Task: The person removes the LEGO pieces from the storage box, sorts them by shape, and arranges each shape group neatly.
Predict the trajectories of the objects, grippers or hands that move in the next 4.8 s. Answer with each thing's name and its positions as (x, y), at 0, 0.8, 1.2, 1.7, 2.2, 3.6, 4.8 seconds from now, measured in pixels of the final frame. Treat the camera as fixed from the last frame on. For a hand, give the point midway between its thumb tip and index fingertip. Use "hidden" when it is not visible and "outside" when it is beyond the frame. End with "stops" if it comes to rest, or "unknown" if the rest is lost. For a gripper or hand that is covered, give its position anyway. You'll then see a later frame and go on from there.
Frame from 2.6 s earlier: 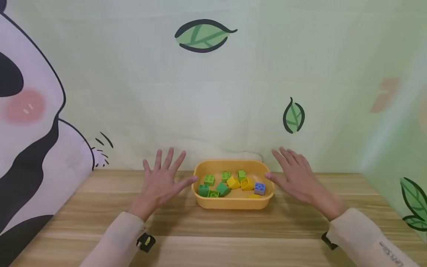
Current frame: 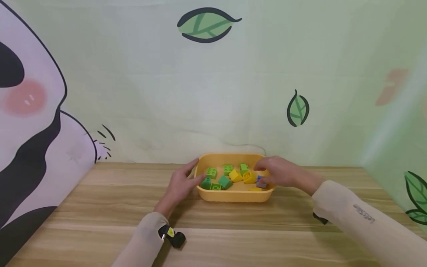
blue square LEGO brick: (261, 182) (260, 179) (259, 178) (248, 174) (239, 174) (218, 202) (200, 216)
right hand: (250, 175) (250, 179) (248, 176) (240, 170) (233, 170) (216, 195) (200, 208)

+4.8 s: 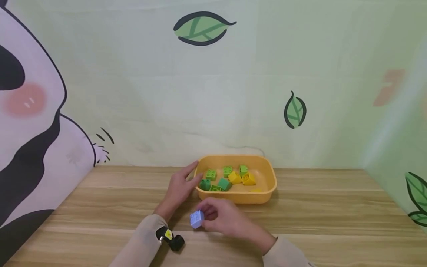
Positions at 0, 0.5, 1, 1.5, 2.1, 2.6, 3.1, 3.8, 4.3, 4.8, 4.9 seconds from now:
right hand: (197, 211) (196, 212) (197, 214) (197, 216) (198, 213) (199, 195) (207, 175) (209, 178) (209, 181) stops

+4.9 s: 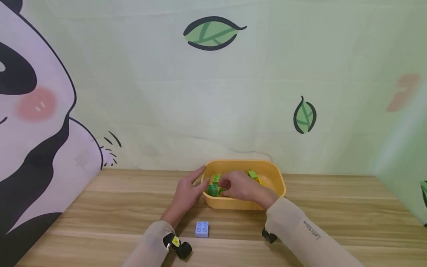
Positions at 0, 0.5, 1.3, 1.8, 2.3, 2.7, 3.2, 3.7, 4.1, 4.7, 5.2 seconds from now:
lime green square LEGO brick: (222, 192) (222, 189) (231, 184) (229, 186) (230, 195) (231, 198) (227, 207) (223, 220) (223, 224) (221, 229) (220, 229)
right hand: (216, 187) (216, 185) (221, 177) (223, 182) (227, 189) (226, 193) (222, 202) (219, 214) (219, 217) (218, 222) (218, 223)

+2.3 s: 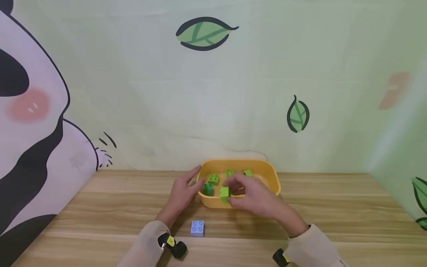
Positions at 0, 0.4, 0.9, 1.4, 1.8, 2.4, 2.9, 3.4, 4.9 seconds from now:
lime green square LEGO brick: (225, 194) (225, 197) (221, 206) (218, 219) (218, 223) (216, 228) stops
right hand: (222, 189) (221, 192) (216, 201) (213, 213) (214, 216) (213, 221) (213, 222) (213, 223) (213, 214)

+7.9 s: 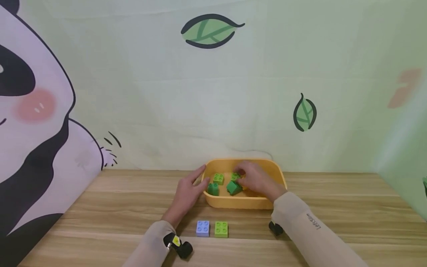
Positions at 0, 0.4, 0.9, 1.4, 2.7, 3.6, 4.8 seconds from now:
lime green square LEGO brick: (236, 177) (236, 177) (236, 173) (236, 171) (238, 201) (240, 218) (240, 228)
right hand: (231, 174) (231, 174) (232, 169) (233, 168) (234, 197) (234, 212) (235, 220)

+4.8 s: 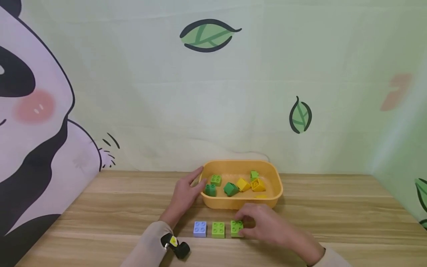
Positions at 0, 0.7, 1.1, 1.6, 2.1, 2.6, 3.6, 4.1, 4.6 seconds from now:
right hand: (232, 221) (232, 222) (232, 223) (232, 223) (231, 220) (227, 201) (217, 173) stops

